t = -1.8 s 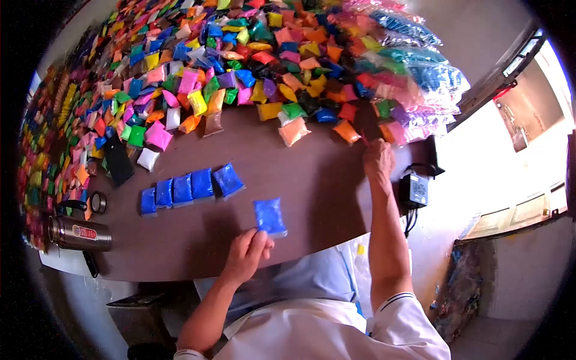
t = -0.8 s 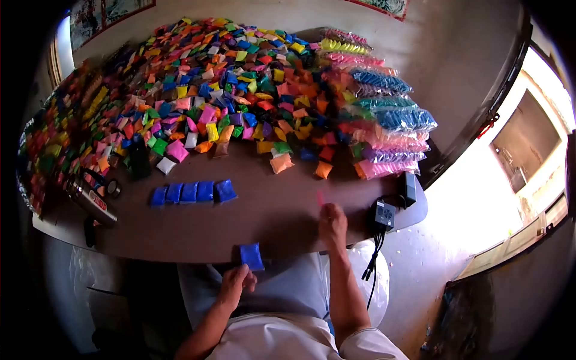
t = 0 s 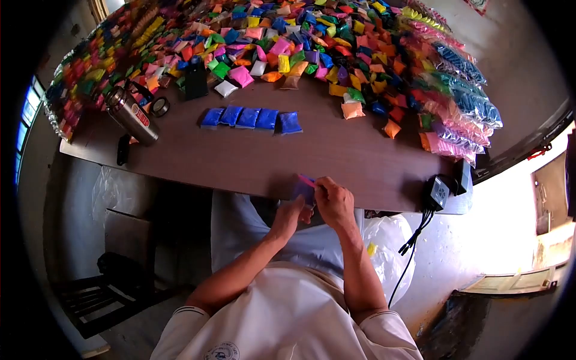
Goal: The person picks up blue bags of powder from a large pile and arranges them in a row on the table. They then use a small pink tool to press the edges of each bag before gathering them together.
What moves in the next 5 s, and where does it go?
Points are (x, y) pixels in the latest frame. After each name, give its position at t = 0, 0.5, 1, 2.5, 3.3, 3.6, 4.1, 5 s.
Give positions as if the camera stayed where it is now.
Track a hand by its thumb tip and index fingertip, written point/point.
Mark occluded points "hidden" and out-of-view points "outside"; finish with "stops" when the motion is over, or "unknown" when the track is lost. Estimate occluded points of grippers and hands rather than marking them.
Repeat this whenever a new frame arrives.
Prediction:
small pink tool: (308, 182) (304, 193) (318, 176) (318, 161) (314, 170) (308, 170) (323, 160) (318, 168)
left hand: (301, 197)/(307, 215) (299, 199)/(302, 217) (295, 196)/(298, 218) (296, 197)/(294, 220) (285, 197)/(303, 220) (287, 198)/(300, 216) (287, 197)/(292, 212) (292, 198)/(293, 215)
right hand: (323, 186)/(322, 184) (314, 195)/(318, 193) (324, 179)/(329, 180) (323, 165)/(327, 166) (316, 180)/(312, 178) (316, 182)/(307, 179) (326, 171)/(325, 170) (323, 171)/(328, 176)

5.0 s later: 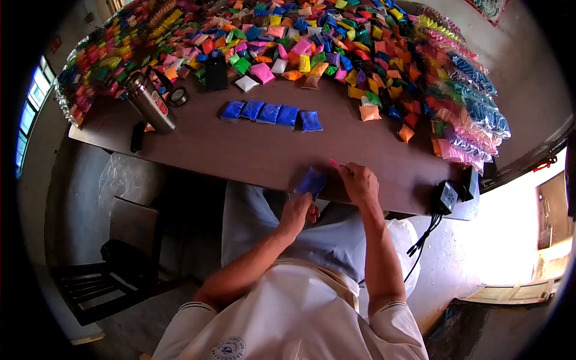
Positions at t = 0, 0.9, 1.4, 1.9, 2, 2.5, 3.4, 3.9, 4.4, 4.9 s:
blue powder bag: (311, 183) (312, 183) (312, 182) (313, 181) (313, 182) (313, 180) (316, 180) (338, 132) (327, 123) (324, 117)
small pink tool: (337, 166) (325, 162) (317, 177) (313, 187) (314, 185) (322, 176) (319, 183) (343, 127) (329, 116) (312, 116)
left hand: (310, 193)/(310, 211) (309, 191)/(310, 210) (310, 191)/(309, 210) (310, 192)/(308, 212) (310, 191)/(308, 211) (312, 189)/(309, 210) (316, 192)/(312, 213) (300, 199)/(295, 217) (266, 162)/(259, 184) (256, 131)/(254, 150)
right hand: (341, 169)/(345, 174) (332, 165)/(337, 166) (322, 178)/(330, 177) (318, 188)/(329, 188) (321, 185)/(331, 186) (331, 173)/(338, 175) (320, 183)/(331, 178) (341, 132)/(347, 126) (327, 121)/(333, 116) (310, 123)/(317, 119)

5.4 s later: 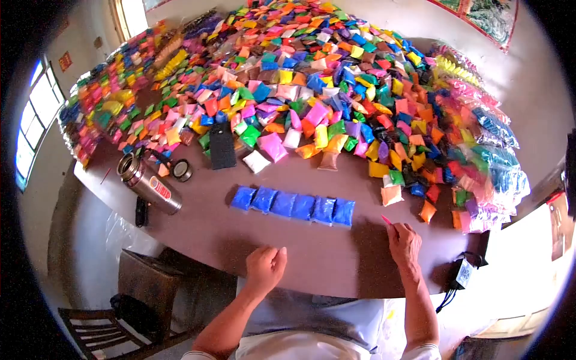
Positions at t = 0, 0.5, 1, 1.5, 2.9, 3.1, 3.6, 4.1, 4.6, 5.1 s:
small pink tool: (389, 223) (397, 228) (405, 233) stops
blue powder bag: hidden hidden hidden (339, 101) (331, 205) (328, 242) (325, 243) stops
left hand: (284, 250)/(275, 262) (288, 249)/(280, 258) (286, 231)/(276, 238) (290, 234)/(281, 239) (293, 230)/(280, 239) (309, 245)/(299, 250) (318, 252)/(308, 251) (321, 259)/(317, 253) (326, 260)/(320, 251) (328, 260)/(320, 252)
right hand: (390, 228)/(394, 229) (400, 222)/(404, 220) (365, 191)/(366, 186) (343, 107)/(344, 93) (341, 205)/(335, 204) (328, 245)/(321, 236) (324, 251)/(320, 239) (322, 255)/(320, 248) (324, 249)/(322, 245) (321, 245)/(320, 240)

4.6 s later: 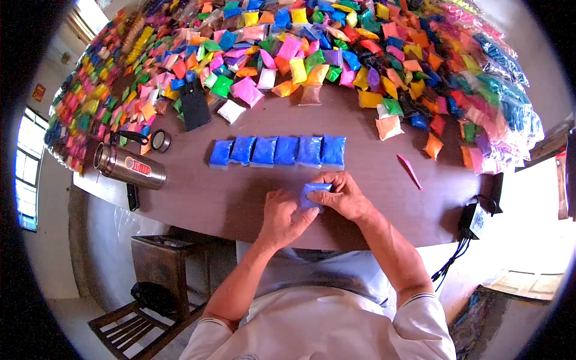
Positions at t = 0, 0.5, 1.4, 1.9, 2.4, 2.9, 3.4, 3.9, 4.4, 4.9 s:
blue powder bag: (314, 196) (314, 194) (310, 193) (315, 192) (310, 193) (306, 190) (310, 190) (308, 189) (329, 189) (359, 157)
left hand: (315, 211)/(309, 200) (318, 210)/(309, 201) (310, 204)/(308, 197) (305, 205)/(305, 208) (302, 201)/(307, 208) (300, 204)/(300, 218) (304, 204)/(304, 212) (307, 204)/(304, 215) stops
right hand: (310, 198)/(309, 193) (307, 193)/(306, 188) (316, 196)/(303, 188) (310, 201)/(310, 191) (306, 195)/(307, 189) (306, 191)/(307, 198) (309, 193)/(308, 200) (310, 196)/(305, 191) (332, 184)/(327, 177) (356, 154)/(364, 144)

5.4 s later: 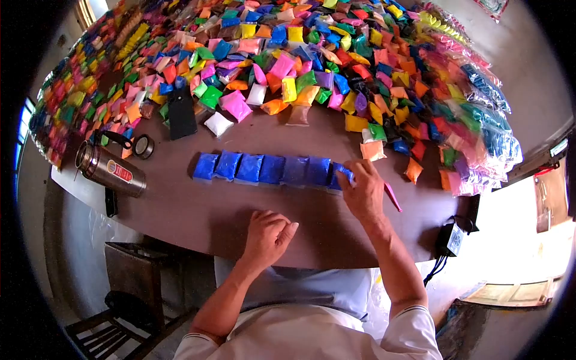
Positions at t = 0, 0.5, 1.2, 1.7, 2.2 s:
left hand: (296, 225)/(287, 231) (293, 226)/(285, 231) (292, 233)/(287, 208) (294, 233)/(288, 207) (292, 230)/(289, 226)
right hand: (342, 174)/(347, 169) (338, 180)/(339, 174) (216, 203)/(218, 176) (242, 202)/(260, 179) (285, 198)/(302, 175)

